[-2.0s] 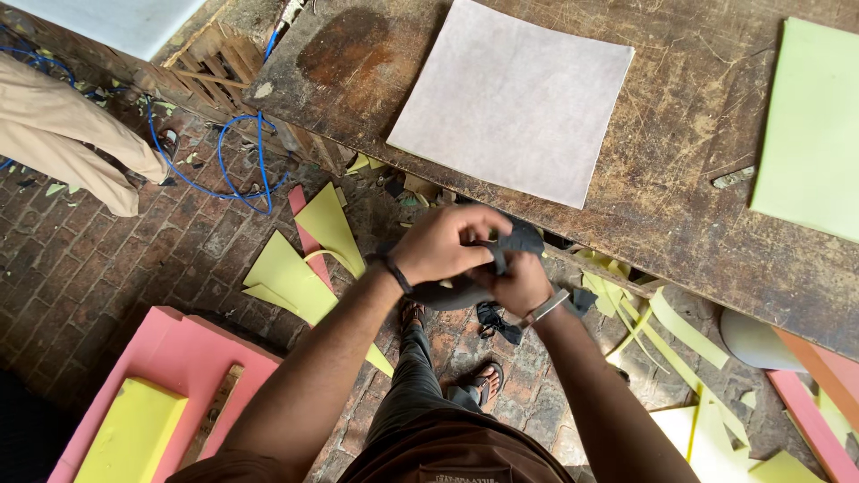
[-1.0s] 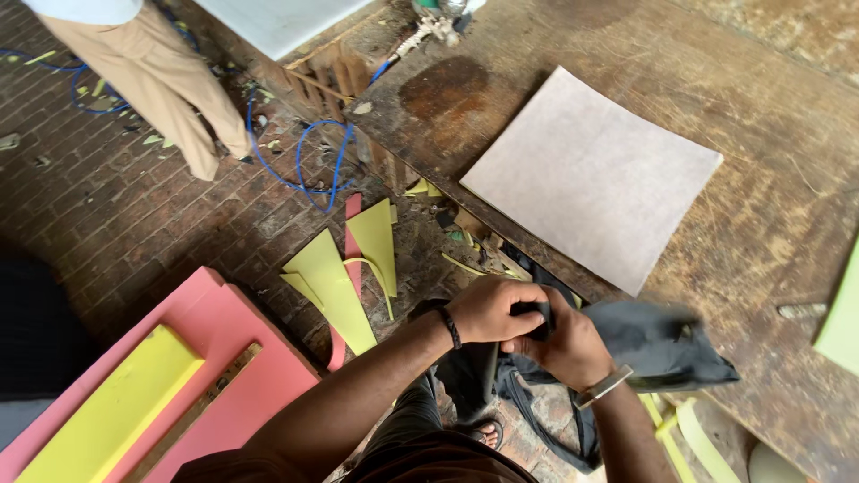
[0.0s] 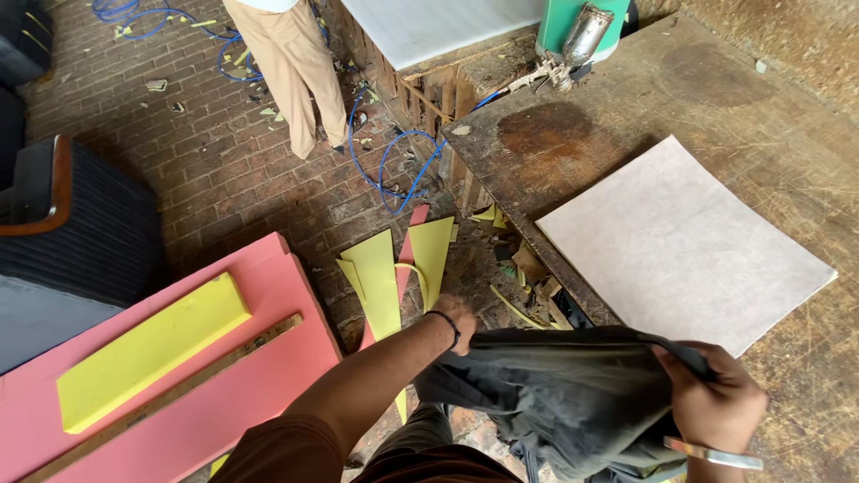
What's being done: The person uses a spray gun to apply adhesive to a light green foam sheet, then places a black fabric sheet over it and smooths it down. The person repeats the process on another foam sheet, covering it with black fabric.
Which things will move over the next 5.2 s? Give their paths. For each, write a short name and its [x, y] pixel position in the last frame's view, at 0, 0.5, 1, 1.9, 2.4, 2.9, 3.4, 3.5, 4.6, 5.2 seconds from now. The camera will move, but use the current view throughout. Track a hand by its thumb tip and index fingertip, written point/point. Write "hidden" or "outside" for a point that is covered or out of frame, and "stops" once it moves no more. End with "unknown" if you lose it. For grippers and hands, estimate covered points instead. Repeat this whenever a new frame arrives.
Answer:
black fabric sheet: [570, 396] [603, 374] [548, 350] [529, 344] [562, 334] [517, 299] [800, 440] [808, 455] outside outside
light green foam square with pale pink backing: [682, 248] [682, 248] [682, 248] [682, 248] [682, 248] [682, 248] [682, 248] [682, 248] [669, 243] [651, 234]
left hand: [460, 351]/[457, 331] [461, 260]/[459, 257] [504, 337]/[523, 307] [465, 243]/[484, 223] [430, 190]/[433, 165] [585, 234]/[602, 224] [624, 284]/[618, 289] [647, 278]/[639, 284] [618, 333]/[620, 307] [544, 217]/[533, 200]
right hand: [665, 348]/[677, 348] [752, 408]/[819, 406] [574, 334]/[580, 322] [605, 354]/[606, 342] [774, 389]/[789, 392] [572, 276]/[606, 262] outside outside outside [639, 322]/[660, 314]

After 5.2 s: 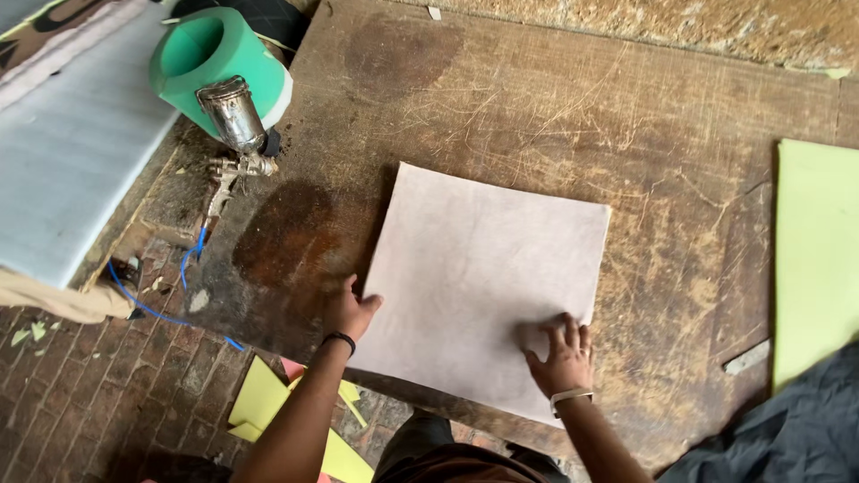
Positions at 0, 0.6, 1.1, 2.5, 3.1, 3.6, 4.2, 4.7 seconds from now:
light green foam square with pale pink backing: [481, 284] [451, 216] [499, 262] [521, 269] stops
metal spray gun: [242, 148] [242, 148] [242, 148] [288, 135] [447, 156] [464, 139] [630, 200] [718, 302]
blue air hose: [172, 311] [172, 311] [172, 311] [172, 311] [340, 362] [334, 341] [371, 346] [379, 354]
left hand: [381, 300]/[361, 282] [529, 299]/[535, 242] [448, 324]/[445, 304] [303, 203]/[301, 206] [364, 352]/[362, 352] [356, 334]/[356, 340] [408, 349]/[401, 353] [415, 373]/[405, 371]
right hand: [526, 355]/[540, 328] [546, 290]/[511, 251] [575, 325]/[601, 307] [332, 242]/[357, 221] [461, 214]/[474, 203] [464, 189]/[471, 187] [602, 232]/[612, 234] [667, 316]/[675, 318]

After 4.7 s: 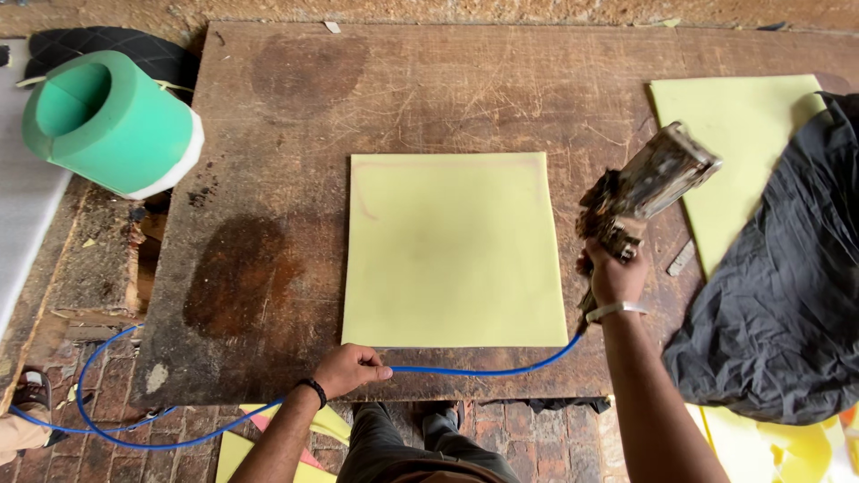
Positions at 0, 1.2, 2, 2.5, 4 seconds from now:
metal spray gun: [634, 204] [416, 275] [494, 210] [537, 278] [485, 287]
blue air hose: [342, 376] [293, 444] [326, 388] [347, 385] [323, 393]
left hand: [390, 373]/[379, 375] [342, 450]/[332, 436] [359, 395]/[348, 385] [389, 400]/[381, 384] [365, 419]/[362, 395]
right hand: [593, 239]/[599, 239] [431, 326]/[435, 295] [486, 270]/[497, 245] [528, 328]/[532, 323] [489, 346]/[493, 317]

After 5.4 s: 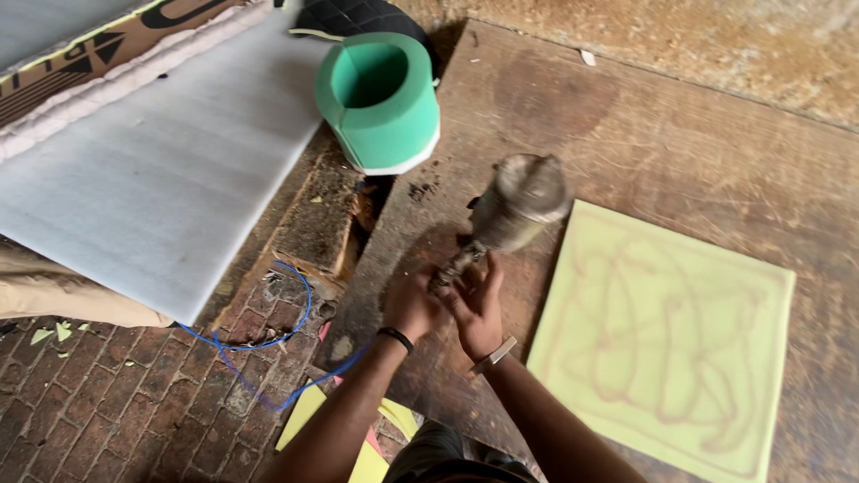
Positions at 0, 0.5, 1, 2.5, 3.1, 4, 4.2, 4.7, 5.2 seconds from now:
light green foam square with pale pink backing: [664, 342] [664, 342] [664, 342] [708, 342] [717, 414] [762, 425] stops
metal spray gun: [499, 225] [411, 179] [418, 170] [479, 219] stops
left hand: [439, 292]/[440, 283] [382, 235]/[393, 234] [380, 238]/[375, 207] [547, 383]/[539, 371] [529, 425]/[518, 405] outside/[730, 482] outside outside outside
right hand: [449, 289]/[489, 248] [476, 315]/[479, 304] [520, 333]/[522, 324] [795, 469]/[784, 461] outside outside outside outside outside

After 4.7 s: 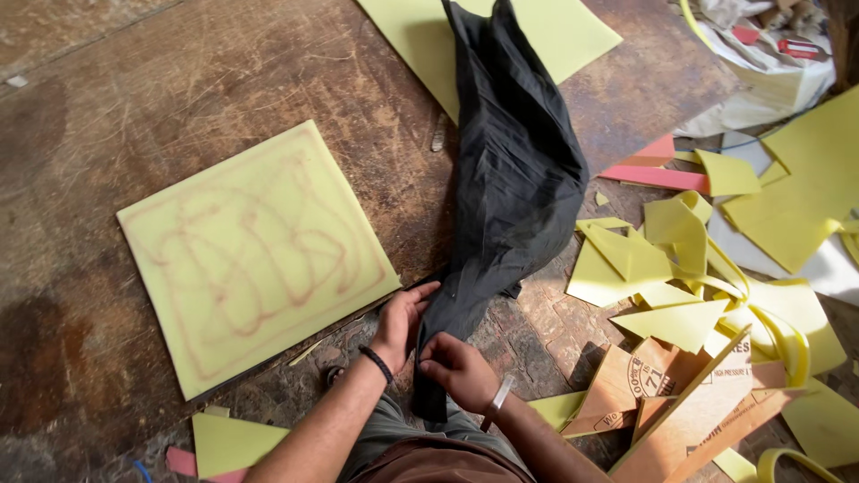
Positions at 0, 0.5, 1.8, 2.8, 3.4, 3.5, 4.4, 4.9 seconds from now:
black fabric sheet: [510, 188] [489, 213] [355, 403] [219, 390] [359, 326] [375, 315] [311, 339] [266, 397]
left hand: [414, 285]/[441, 285] [352, 383]/[371, 369] [342, 373]/[315, 329] [178, 408]/[112, 403] [319, 310]/[309, 294] [340, 305]/[324, 278] [275, 371]/[225, 331] [215, 403]/[197, 400]
right hand: [421, 366]/[422, 359] [437, 307]/[411, 303] [333, 371]/[322, 363] [325, 299]/[322, 296] [413, 231]/[397, 242] [427, 230]/[410, 240] [384, 263]/[383, 260] [407, 385]/[400, 367]

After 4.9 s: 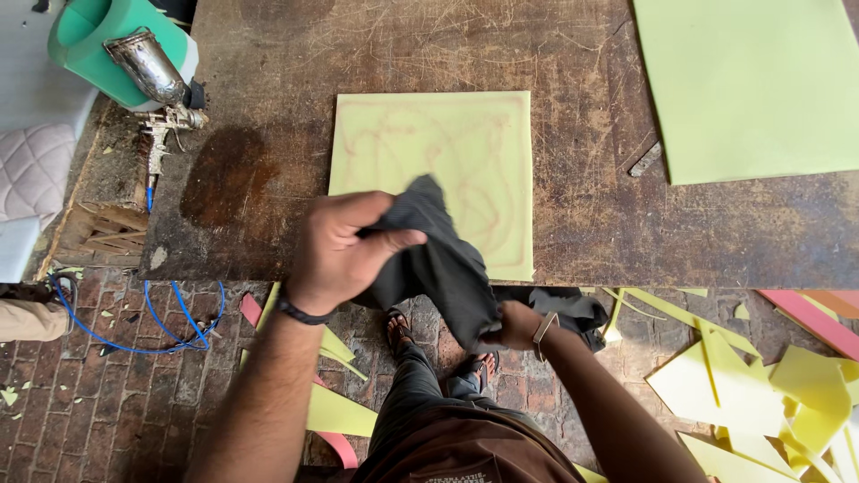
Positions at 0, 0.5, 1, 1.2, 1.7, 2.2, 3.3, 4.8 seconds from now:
black fabric sheet: [432, 262] [494, 275] [548, 44] [528, 30] [497, 159] [480, 170] [463, 161] [484, 158]
left hand: [425, 234]/[411, 225] [259, 156]/[252, 148] outside [229, 69]/[224, 74] [305, 222]/[302, 208] [298, 217]/[312, 220] [321, 112]/[314, 116] [485, 123]/[479, 97]
right hand: [481, 343]/[480, 326] [704, 291]/[712, 268] outside [747, 64]/[746, 50] [635, 262]/[651, 249] [610, 283]/[626, 279] [525, 101]/[533, 100] [526, 92]/[531, 85]

